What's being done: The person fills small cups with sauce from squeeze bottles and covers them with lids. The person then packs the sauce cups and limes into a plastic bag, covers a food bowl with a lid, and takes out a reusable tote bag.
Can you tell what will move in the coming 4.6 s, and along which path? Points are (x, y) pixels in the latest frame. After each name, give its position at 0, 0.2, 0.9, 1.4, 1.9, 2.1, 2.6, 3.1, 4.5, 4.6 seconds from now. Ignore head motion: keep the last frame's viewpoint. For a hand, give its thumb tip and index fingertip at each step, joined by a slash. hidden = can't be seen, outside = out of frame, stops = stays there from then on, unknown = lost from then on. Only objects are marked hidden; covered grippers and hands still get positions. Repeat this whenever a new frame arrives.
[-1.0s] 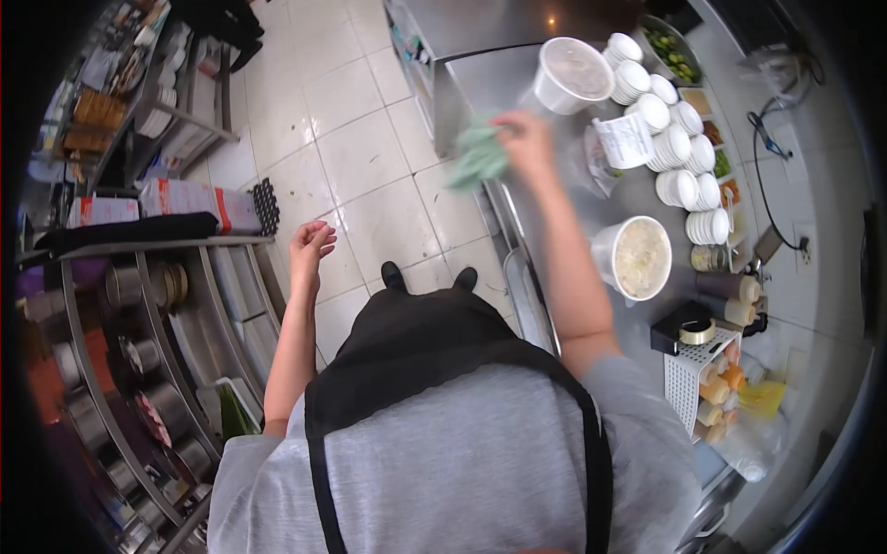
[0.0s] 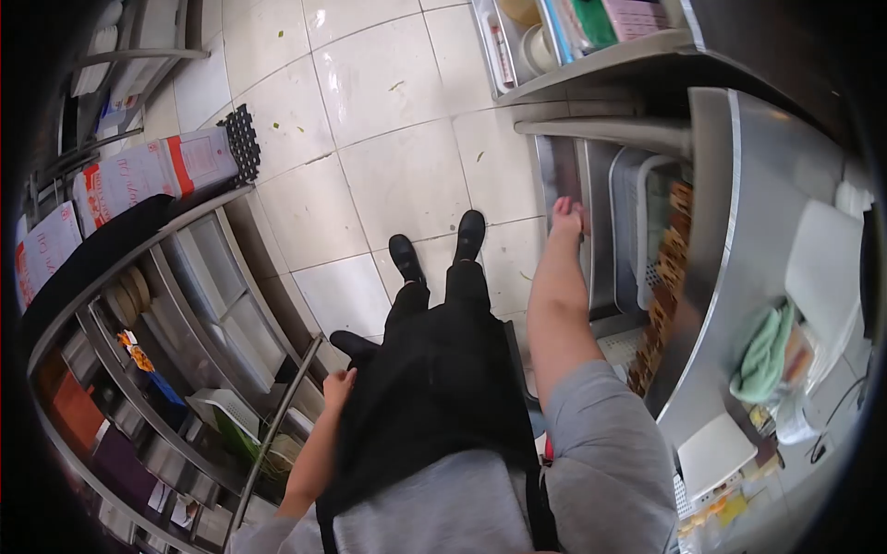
green cleaning cloth: (764, 356) (764, 356) (764, 356) (764, 356) (764, 356) (764, 356) (754, 367) (661, 520) outside outside
red reusable tote bag: hidden hidden (547, 198) (545, 199) (495, 247) (455, 381) (368, 393) hidden (380, 452) (378, 455)
clear plastic bin of red bags: (561, 187) (564, 189) (544, 207) stops
left hand: (352, 369)/(350, 379) (352, 372)/(351, 376) (348, 350)/(349, 354) (344, 353)/(347, 356) (389, 375)/(376, 342) (383, 409)/(391, 393) (280, 371)/(293, 365) unknown
right hand: (584, 201)/(580, 198) (592, 208)/(591, 203) (527, 228)/(526, 217) (518, 187)/(526, 189) (461, 295)/(460, 294) (407, 429)/(394, 425) (721, 406)/(735, 382) (639, 511)/(661, 500) (558, 516)/(531, 485) (559, 517)/(531, 492)

